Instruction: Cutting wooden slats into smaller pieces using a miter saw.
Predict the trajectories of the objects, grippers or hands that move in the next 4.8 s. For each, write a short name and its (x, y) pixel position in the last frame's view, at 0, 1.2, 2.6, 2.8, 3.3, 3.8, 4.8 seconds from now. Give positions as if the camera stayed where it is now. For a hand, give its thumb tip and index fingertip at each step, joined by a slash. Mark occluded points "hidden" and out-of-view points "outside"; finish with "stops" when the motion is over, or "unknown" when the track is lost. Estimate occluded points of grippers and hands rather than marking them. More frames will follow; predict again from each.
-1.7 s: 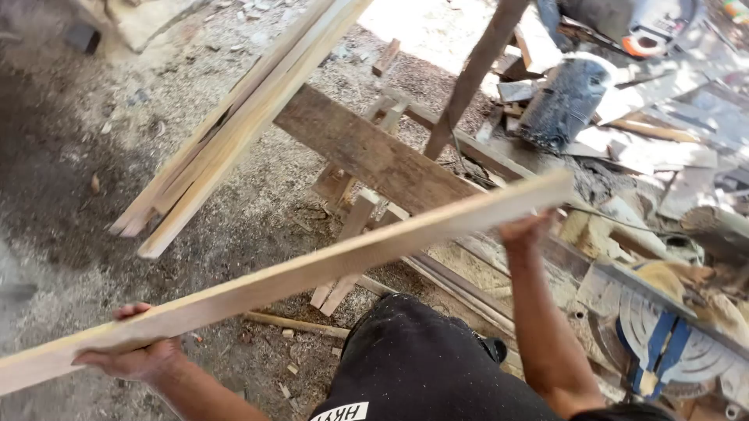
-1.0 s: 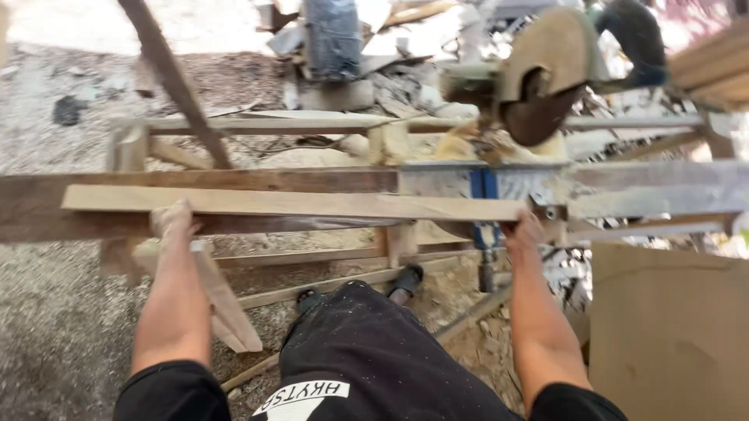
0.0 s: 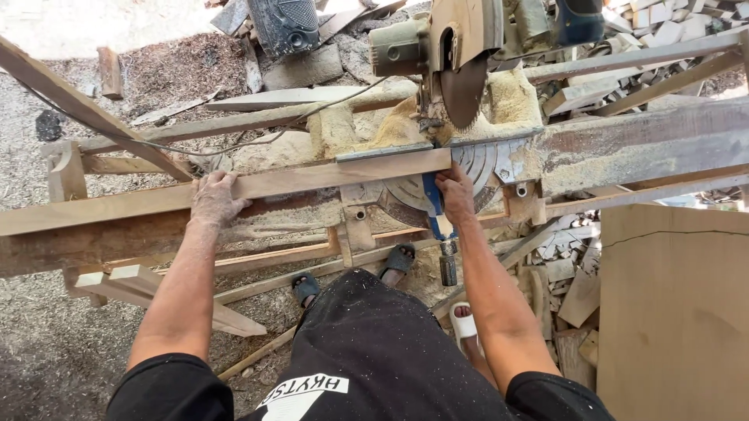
miter saw with blue handle: (468, 49) (476, 119) (469, 142) (470, 142) (469, 146) (480, 107) (485, 22)
left hand: (256, 206)/(238, 171) (351, 185)/(339, 144) (354, 189)/(343, 150) (355, 189)/(343, 149) (356, 188)/(344, 149) (356, 188)/(342, 146) (252, 206)/(249, 178)
right hand: (441, 181)/(445, 161) (560, 134)/(588, 101) (533, 198)/(564, 191) (531, 198)/(564, 191) (527, 207)/(559, 204) (569, 139)/(602, 110) (552, 120)/(567, 120)

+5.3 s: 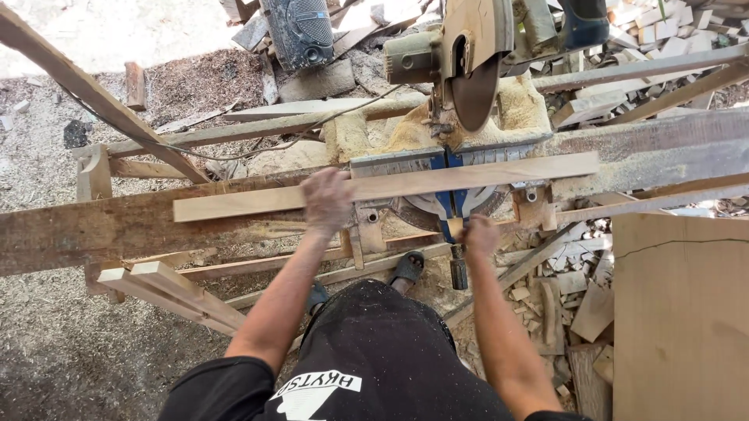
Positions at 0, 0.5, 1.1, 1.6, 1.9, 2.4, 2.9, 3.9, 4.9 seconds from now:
long wooden slat: (389, 186) (415, 177) (557, 149) (593, 142) (595, 123) (595, 131) (574, 145) (599, 123) (598, 124)
miter saw with blue handle: (477, 53) (477, 53) (477, 53) (477, 53) (477, 53) (477, 53) (481, 39) (469, 121) (467, 126)
left hand: (349, 187)/(342, 177) (230, 208)/(212, 213) (349, 192)/(351, 187) (389, 195)/(390, 171) (395, 192)/(391, 168) (413, 171)/(400, 134) (415, 179)/(410, 144) stops
right hand: (473, 220)/(472, 216) (405, 212)/(412, 182) (454, 188)/(481, 171) (488, 178)/(517, 168) (490, 167)/(514, 157) outside outside (533, 180)/(564, 165) (526, 189)/(554, 179)

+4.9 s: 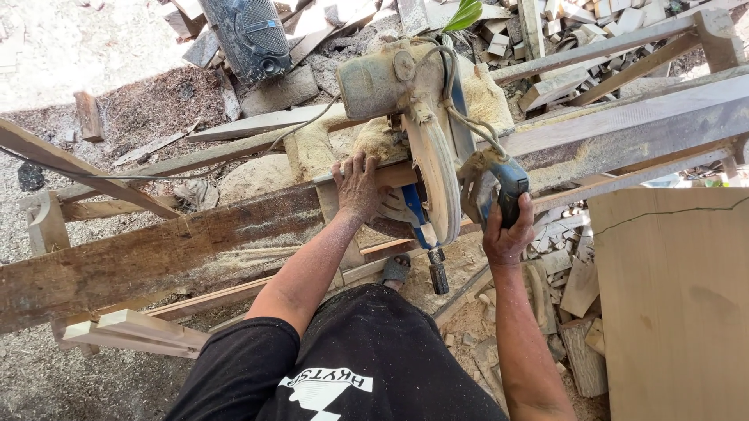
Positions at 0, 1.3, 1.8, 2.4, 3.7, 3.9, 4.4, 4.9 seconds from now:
long wooden slat: (568, 131) (575, 142) (575, 142) (576, 161) outside outside outside (146, 400)
miter saw with blue handle: (431, 146) (443, 202) stops
small wooden offcut block: hidden (394, 171) (409, 224) hidden hidden hidden hidden hidden
left hand: (388, 190)/(376, 156) (391, 181)/(371, 170) (382, 229)/(375, 222) (322, 278)/(315, 272) outside outside outside (181, 345)/(144, 354)
right hand: (500, 204)/(526, 195) (520, 112)/(503, 105) (415, 212)/(415, 210) (515, 171)/(514, 146) outside outside/(138, 395) (245, 340)/(251, 312) (251, 340)/(261, 322)

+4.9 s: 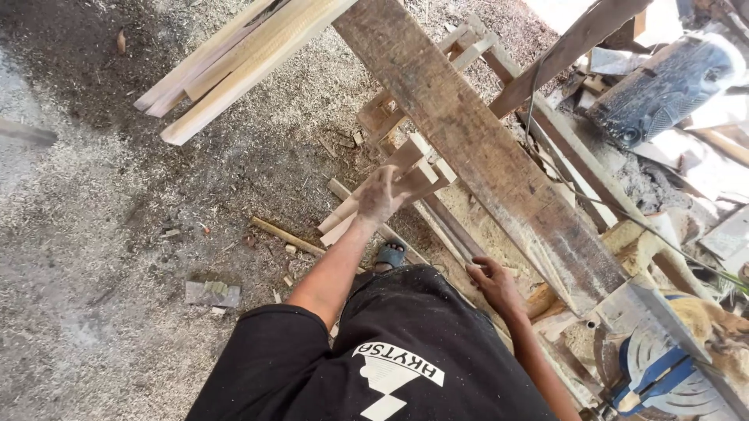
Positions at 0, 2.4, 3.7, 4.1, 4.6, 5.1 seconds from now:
long wooden slat: (380, 201) (407, 157) stops
long wooden slat: hidden hidden (521, 151) (524, 146) (524, 137) (533, 142)
miter saw with blue handle: (661, 368) (661, 368) (661, 368) (661, 368) (661, 368) (671, 346)
right hand: (470, 267)/(473, 261) outside (637, 319)/(635, 317) (639, 317)/(636, 317) outside unknown

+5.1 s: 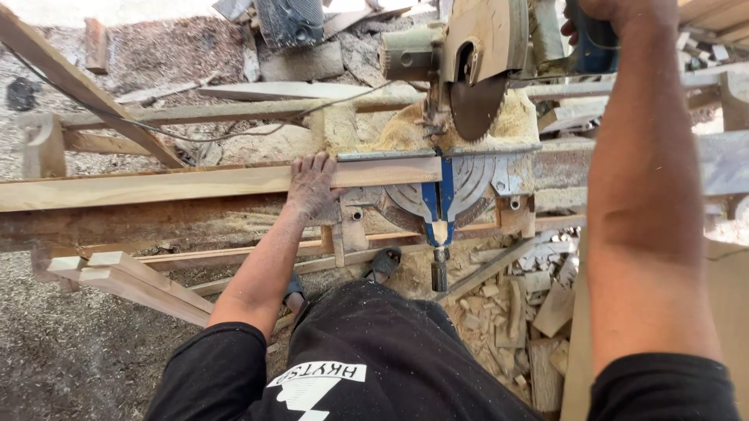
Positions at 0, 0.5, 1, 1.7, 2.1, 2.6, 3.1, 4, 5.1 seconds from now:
long wooden slat: (217, 182) (219, 184) (221, 185) (221, 185) (220, 184) (218, 184) (214, 182) (218, 182) (231, 208)
miter saw with blue handle: (478, 93) (474, 128) (472, 136) (472, 138) (471, 139) (470, 140) (467, 142) (483, 100) (465, 18)
left hand: (346, 193)/(333, 158) (346, 189)/(333, 157) (348, 188)/(332, 153) (349, 187)/(332, 153) (349, 188)/(333, 156) (349, 187)/(333, 154) (347, 188)/(332, 155) (352, 189)/(337, 155) (279, 219)/(271, 186)

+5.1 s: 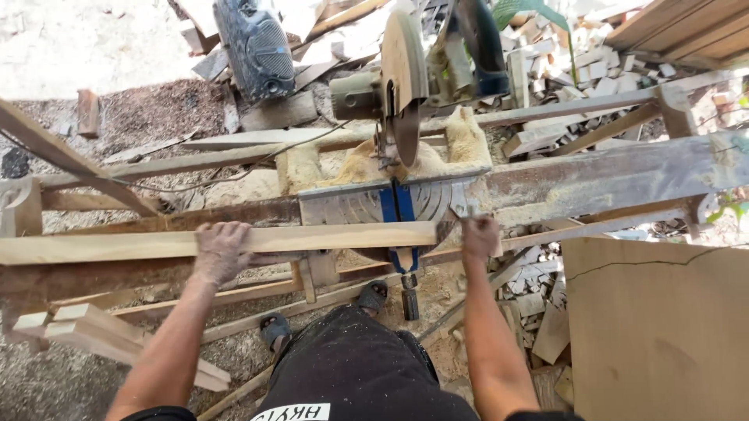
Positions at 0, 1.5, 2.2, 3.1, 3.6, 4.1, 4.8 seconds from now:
long wooden slat: (211, 243) (508, 176) (540, 161) (535, 175) (556, 163) (548, 166) (549, 166)
miter saw with blue handle: (404, 84) (404, 84) (404, 84) (430, 125) (442, 145) (444, 156) (442, 159)
left hand: (257, 254)/(251, 223) (324, 203)/(326, 202) (357, 193)/(354, 191) (390, 207)/(388, 191) (393, 202)/(390, 187) stops
right hand: (464, 219)/(474, 219) (465, 205)/(491, 193) (498, 189)/(523, 174) unknown

